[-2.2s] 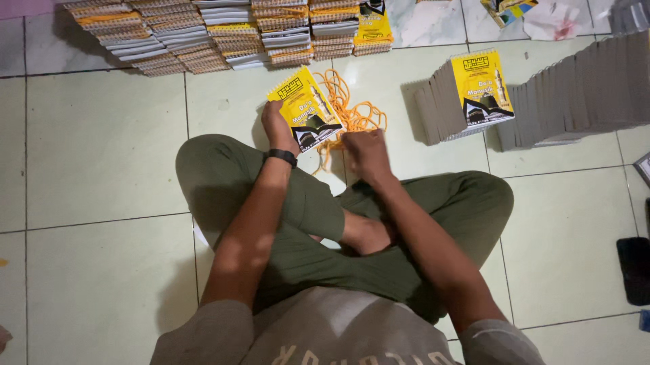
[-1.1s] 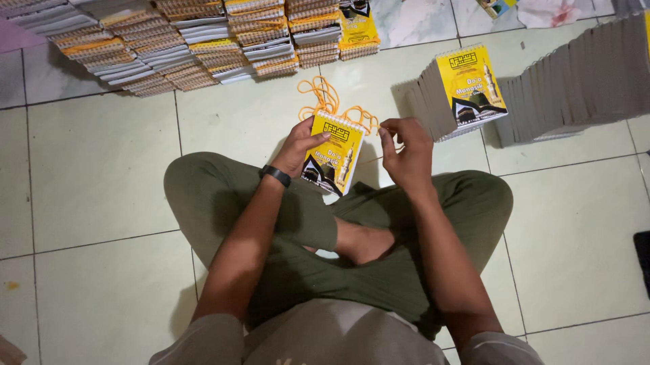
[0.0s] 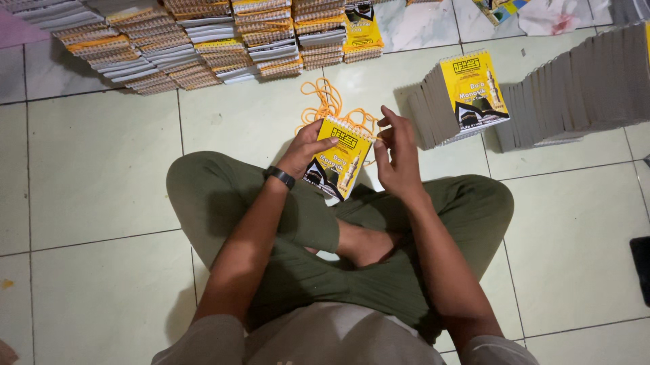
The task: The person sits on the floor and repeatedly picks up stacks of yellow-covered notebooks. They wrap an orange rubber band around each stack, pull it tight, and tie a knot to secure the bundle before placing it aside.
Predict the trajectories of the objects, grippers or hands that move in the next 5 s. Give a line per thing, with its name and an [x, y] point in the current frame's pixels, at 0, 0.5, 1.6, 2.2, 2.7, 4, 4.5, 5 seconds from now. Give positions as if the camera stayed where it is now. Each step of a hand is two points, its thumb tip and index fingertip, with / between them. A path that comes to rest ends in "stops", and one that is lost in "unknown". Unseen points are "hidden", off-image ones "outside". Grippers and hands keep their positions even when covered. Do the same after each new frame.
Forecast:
yellow spiral notebook: [337, 158] [335, 160] [333, 160] [332, 163] [331, 161] [313, 173] stops
orange cord: [370, 135] [370, 137] [369, 135] [368, 137] [369, 137] [380, 136] [375, 140] [341, 147]
left hand: [339, 140]/[342, 126] [341, 141]/[344, 127] [341, 140]/[343, 128] [342, 146]/[344, 131] [342, 143]/[343, 128] [250, 105]/[263, 103] [320, 119]/[333, 119] [343, 133]/[353, 131]
right hand: [381, 141]/[384, 108] [379, 137]/[385, 112] [385, 137]/[380, 115] [382, 143]/[372, 119] [379, 138]/[377, 138] [419, 123]/[410, 119] [407, 126]/[419, 106] [348, 148]/[356, 117]

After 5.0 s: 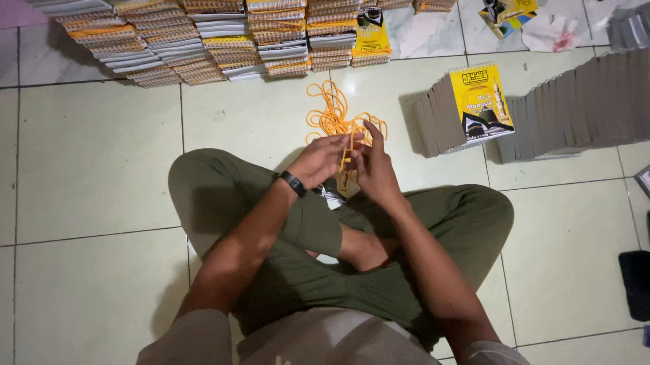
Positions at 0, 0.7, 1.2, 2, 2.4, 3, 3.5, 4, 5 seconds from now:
orange cord: [347, 152] [350, 148] [347, 148] [347, 148] [352, 154] [349, 163] [362, 152] [353, 157] [362, 159]
left hand: [350, 138]/[360, 136] [327, 120]/[336, 118] [324, 119]/[334, 117] [328, 124]/[337, 127] [350, 153]/[354, 158] [349, 164]/[348, 175] [357, 154]/[355, 153] [348, 151]/[350, 157] [356, 149]/[361, 145]
right hand: [355, 153]/[365, 123] [374, 182]/[378, 182] [373, 190]/[382, 183] [377, 175]/[374, 174] [357, 160]/[357, 144] [350, 167]/[351, 157] [373, 146]/[376, 144] [354, 159]/[357, 159] [364, 149]/[366, 148]

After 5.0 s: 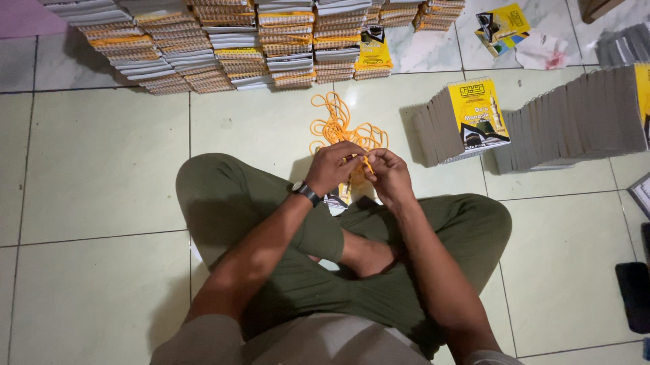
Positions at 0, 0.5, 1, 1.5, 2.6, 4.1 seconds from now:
left hand: [360, 155]/[365, 152] [360, 156]/[364, 155] [356, 159]/[361, 146] [362, 162]/[361, 164] [358, 160]/[352, 157] [359, 169]/[356, 167]

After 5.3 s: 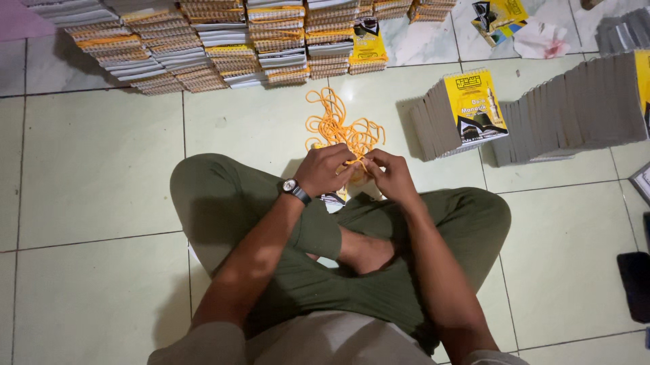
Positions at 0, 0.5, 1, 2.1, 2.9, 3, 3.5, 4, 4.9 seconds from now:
yellow spiral notebook: [332, 182] [332, 182] [332, 182] [294, 143] [268, 164] [266, 168] [286, 188] [333, 253] [301, 198]
orange cord: [359, 162] [365, 162] [352, 158] [375, 137] [358, 157] [358, 159] [366, 169] [356, 194] [334, 179]
left hand: [353, 166]/[353, 162] [357, 167]/[357, 167] [351, 155]/[352, 153] [290, 120]/[288, 108] [263, 142]/[264, 119] [258, 142]/[251, 103] [278, 159]/[274, 132] [349, 227]/[361, 218] [291, 168]/[297, 155]
right hand: [362, 161]/[359, 161] [370, 151]/[375, 163] [358, 163]/[358, 132] [474, 159]/[468, 141] [427, 188]/[425, 187] [423, 191]/[421, 191] [424, 194]/[421, 193] [342, 150]/[341, 147] [396, 161]/[379, 152]

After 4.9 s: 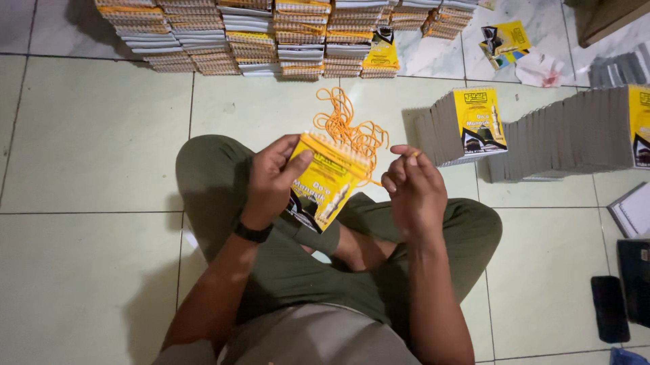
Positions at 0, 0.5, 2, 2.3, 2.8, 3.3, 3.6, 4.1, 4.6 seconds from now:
yellow spiral notebook: [320, 182] [340, 209] [335, 217] [336, 218] [334, 218] [337, 219] [336, 220] [337, 219] [345, 207]
orange cord: [350, 169] [361, 206] [348, 185] [348, 186] [350, 184] [347, 190] [346, 190] [346, 190] [348, 179]
left hand: [312, 153]/[318, 142] [350, 212]/[348, 208] [345, 187]/[347, 182] [345, 187]/[344, 185] [335, 191]/[340, 180] [342, 186]/[340, 187] [342, 187]/[340, 188] [347, 191]/[348, 180] [345, 188]/[346, 171]
right hand: [411, 160]/[395, 149] [348, 188]/[348, 181] [351, 186]/[355, 187] [349, 187]/[354, 188] [346, 185]/[358, 177] [349, 187]/[346, 184] [344, 194]/[345, 184] [350, 194]/[348, 186] [371, 185]/[368, 166]

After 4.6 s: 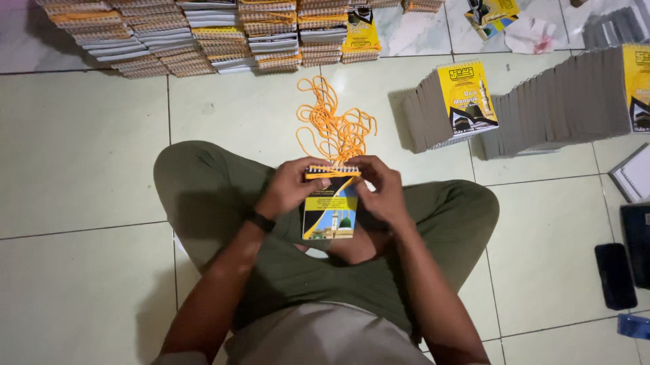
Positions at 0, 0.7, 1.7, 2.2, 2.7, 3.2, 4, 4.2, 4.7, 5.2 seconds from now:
yellow spiral notebook: [331, 204] [386, 45] [358, 32] [361, 25] stops
orange cord: [332, 174] [383, 47] [357, 49] [359, 42] stops
yellow spiral notebook: [468, 98] [468, 98] [468, 98] [468, 98] [468, 98] [464, 104] [338, 130] [339, 141] [298, 113] [332, 171]
left hand: [329, 184]/[329, 166] [311, 115]/[306, 96] [310, 154]/[310, 153] [319, 136]/[323, 130] [319, 125]/[322, 126] [311, 128]/[311, 129] [324, 119]/[324, 111] [334, 123]/[332, 114] [284, 90]/[285, 92] [348, 148]/[351, 145]
right hand: [356, 179]/[350, 160] [406, 62]/[402, 38] [363, 54]/[368, 26] [363, 47]/[368, 24] [369, 68]/[377, 38] [442, 136]/[443, 120] [348, 162]/[363, 127] [352, 150]/[357, 133] [350, 165]/[350, 165] [353, 148]/[361, 142]

